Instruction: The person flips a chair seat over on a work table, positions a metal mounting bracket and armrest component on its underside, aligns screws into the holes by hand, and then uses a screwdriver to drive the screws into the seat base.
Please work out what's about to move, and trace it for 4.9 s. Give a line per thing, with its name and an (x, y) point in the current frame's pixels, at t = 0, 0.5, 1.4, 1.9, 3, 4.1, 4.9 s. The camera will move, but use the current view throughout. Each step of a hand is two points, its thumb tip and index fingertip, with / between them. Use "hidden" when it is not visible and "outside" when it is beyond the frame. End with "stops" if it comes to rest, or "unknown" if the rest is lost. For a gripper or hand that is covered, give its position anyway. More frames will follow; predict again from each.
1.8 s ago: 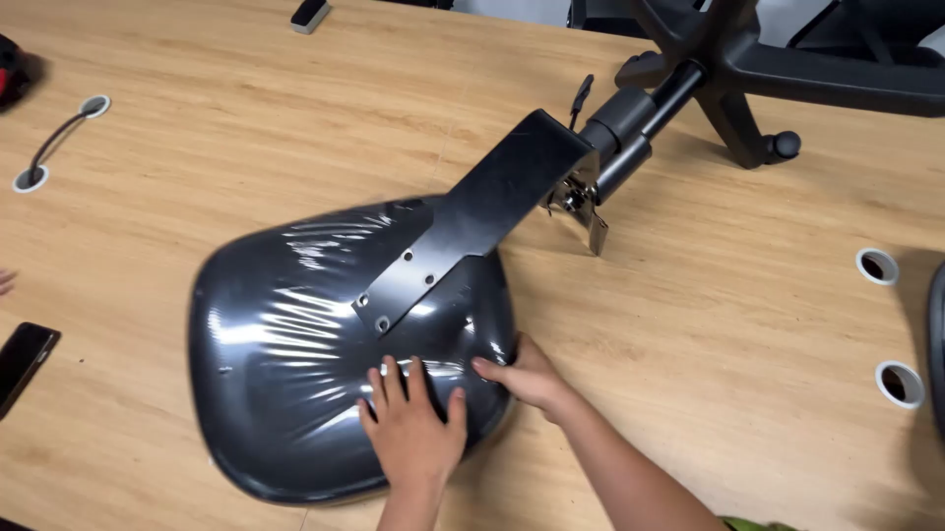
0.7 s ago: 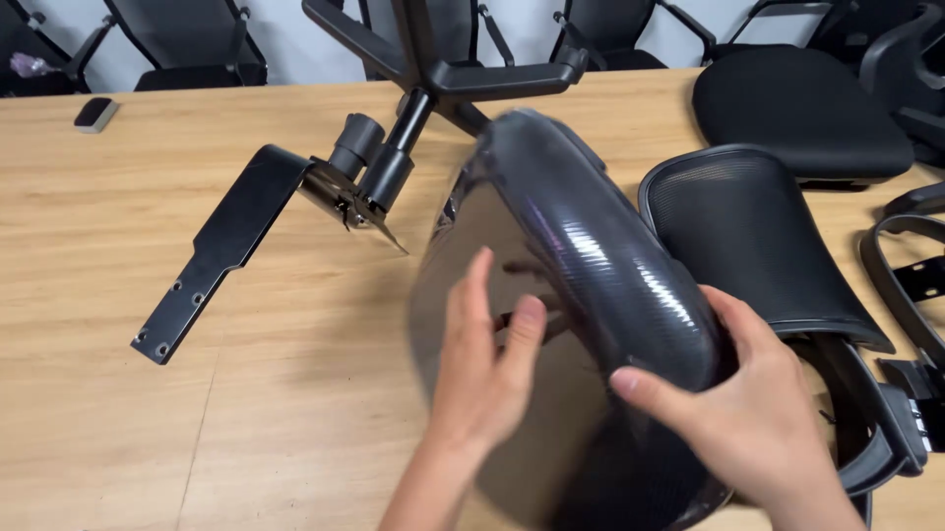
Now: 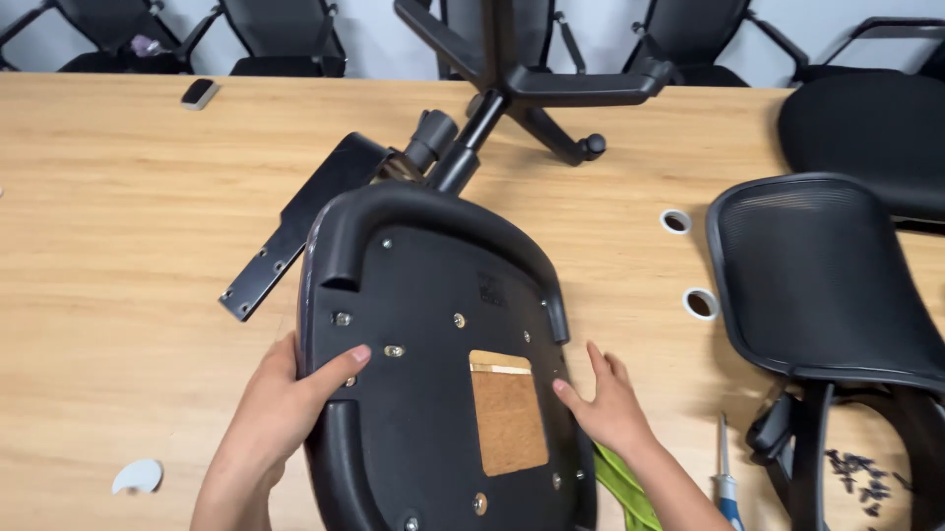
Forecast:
black padded chair seat: (443, 376) (469, 410) (498, 383) stops
black loop armrest with metal bracket: (834, 457) (834, 457) (839, 449) (846, 466) (767, 370) (645, 364) (664, 363)
left hand: (362, 346)/(345, 341) (372, 390)/(338, 409) (553, 429)/(528, 366) (662, 436)/(667, 391) (633, 340)/(623, 322) (604, 385)/(583, 357) (542, 392)/(531, 366)
right hand: (558, 384)/(593, 340) (562, 415)/(593, 383) (794, 427)/(848, 407) (789, 452)/(808, 455) (857, 403)/(807, 366) (674, 366)/(678, 355) (611, 356)/(631, 330)

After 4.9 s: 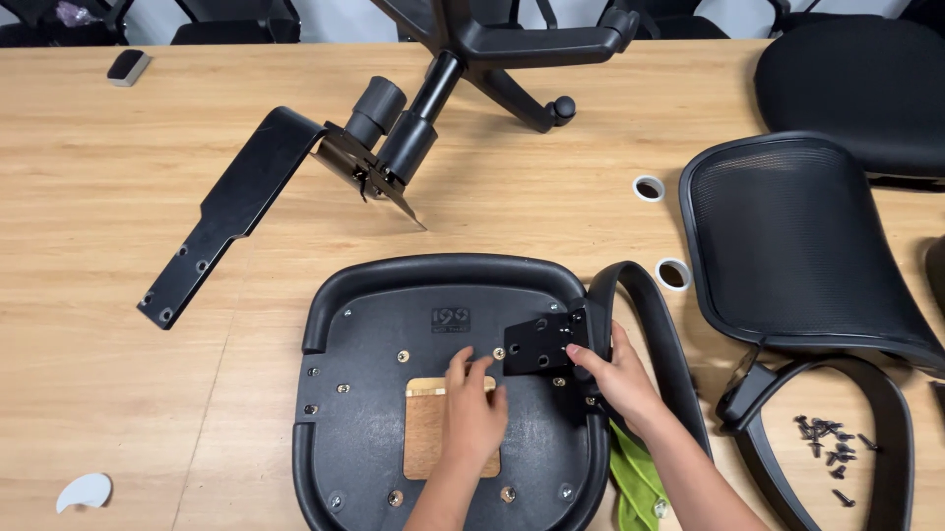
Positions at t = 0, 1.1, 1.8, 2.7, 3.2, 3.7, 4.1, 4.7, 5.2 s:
black padded chair seat: (449, 406) (409, 413) (415, 374) (479, 374) (461, 408) (467, 401) (480, 395) (478, 394) (460, 424)
black loop armrest with metal bracket: (620, 358) (587, 342) (590, 331) (553, 246) (480, 266) (509, 258) (511, 253) (495, 247) (472, 252)
left hand: (501, 390)/(491, 363) (460, 390)/(438, 363) (479, 302)/(473, 257) (409, 284)/(363, 287) (365, 335)/(322, 358) (374, 320)/(337, 340) (364, 309)/(328, 321) (501, 319)/(445, 247) (464, 349)/(419, 255)
right hand: (571, 349)/(593, 319) (543, 380)/(558, 324) (549, 367)/(564, 325) (605, 266)/(570, 220) (509, 256)/(485, 229) (532, 268)/(570, 278) (530, 270)/(552, 280) (510, 304)/(551, 272) (475, 342)/(537, 277)

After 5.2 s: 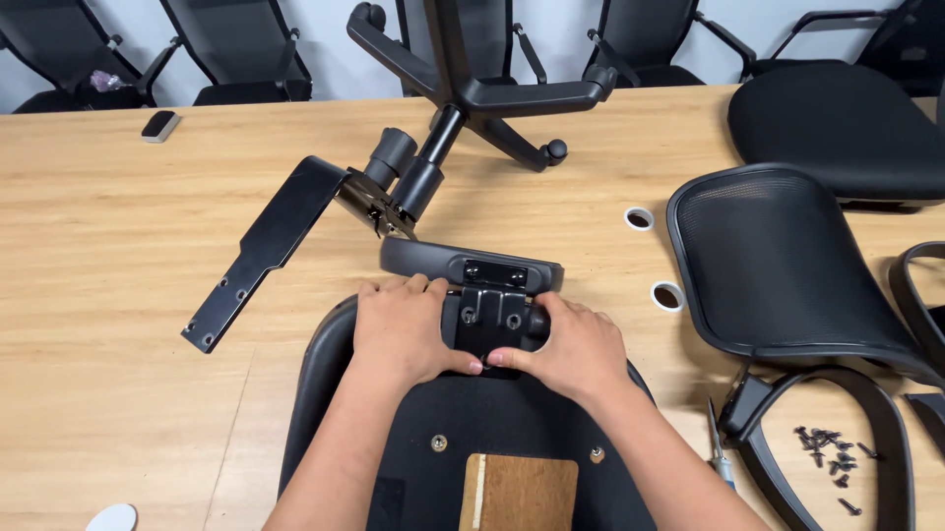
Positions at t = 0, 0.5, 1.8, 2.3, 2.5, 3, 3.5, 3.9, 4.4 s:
black padded chair seat: (480, 442) (493, 465) (544, 481) (555, 491) (557, 484) (547, 485) (544, 484) stops
black loop armrest with metal bracket: (480, 283) (469, 293) (504, 292) (519, 300) (515, 305) (507, 303) (507, 303) (499, 305) (497, 307)
left hand: (477, 375)/(430, 288) (497, 405)/(429, 331) (515, 408)/(451, 335) (527, 403)/(470, 349) (522, 414)/(461, 342) (530, 409)/(463, 338) (527, 413)/(459, 345) (519, 410)/(456, 341) (522, 415)/(479, 285)
right hand: (487, 368)/(541, 303) (514, 391)/(537, 303) (539, 397)/(562, 296) (549, 400)/(571, 305) (546, 411)/(571, 314) (546, 403)/(575, 313) (544, 400)/(572, 314) (546, 394)/(561, 312) (545, 397)/(560, 313)

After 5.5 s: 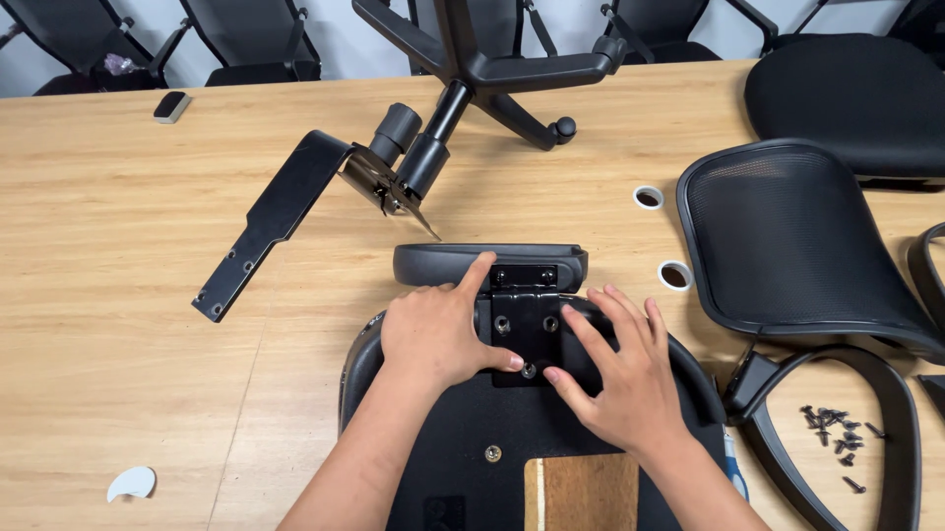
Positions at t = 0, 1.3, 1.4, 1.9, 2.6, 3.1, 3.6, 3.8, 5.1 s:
right hand: (549, 376)/(564, 312) (817, 434)/(834, 417) (812, 439)/(825, 423) (799, 439)/(822, 441) (575, 329)/(574, 305) (565, 342)/(558, 321) (563, 336)/(562, 318) (565, 335)/(559, 317) (551, 338)/(573, 320)

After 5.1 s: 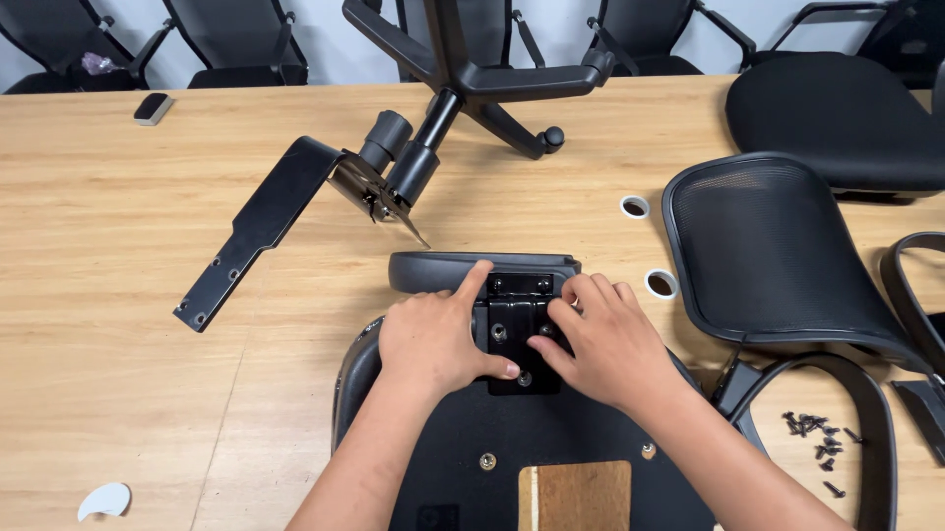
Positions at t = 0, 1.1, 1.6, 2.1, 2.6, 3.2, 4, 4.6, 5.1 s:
right hand: (539, 343)/(561, 325) (540, 335)/(567, 328) (540, 336)/(568, 330) (540, 332)/(566, 329) (543, 332)/(563, 327) (550, 335)/(556, 325) (555, 331)/(566, 325) (636, 353)/(647, 324) (640, 354)/(652, 326)

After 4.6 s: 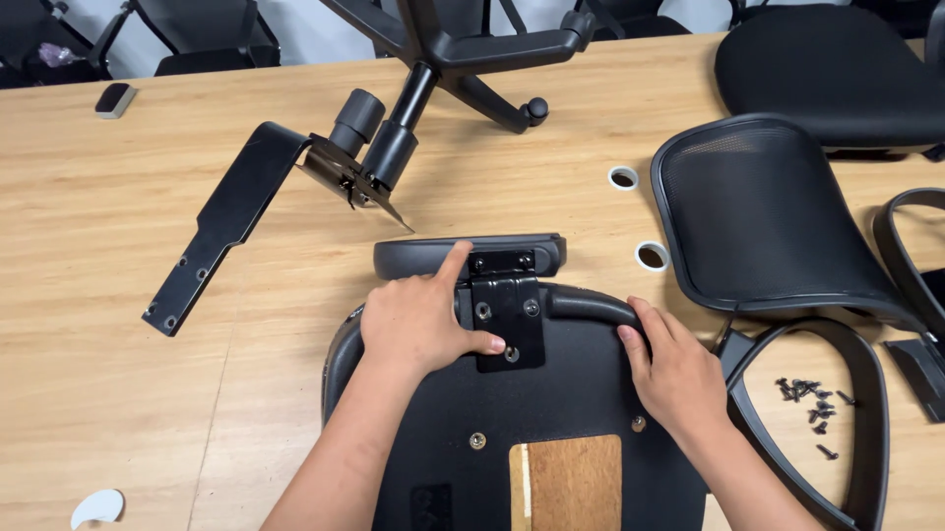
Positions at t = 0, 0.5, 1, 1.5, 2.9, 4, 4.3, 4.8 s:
small black screw: hidden hidden hidden hidden hidden (529, 338) (501, 302) (495, 307)
right hand: (623, 329)/(634, 299) (627, 329)/(639, 301) (628, 331)/(640, 301) (629, 330)/(641, 299) (763, 391)/(762, 386) (530, 348)/(532, 331) (499, 310)/(507, 292) (507, 318)/(499, 300)

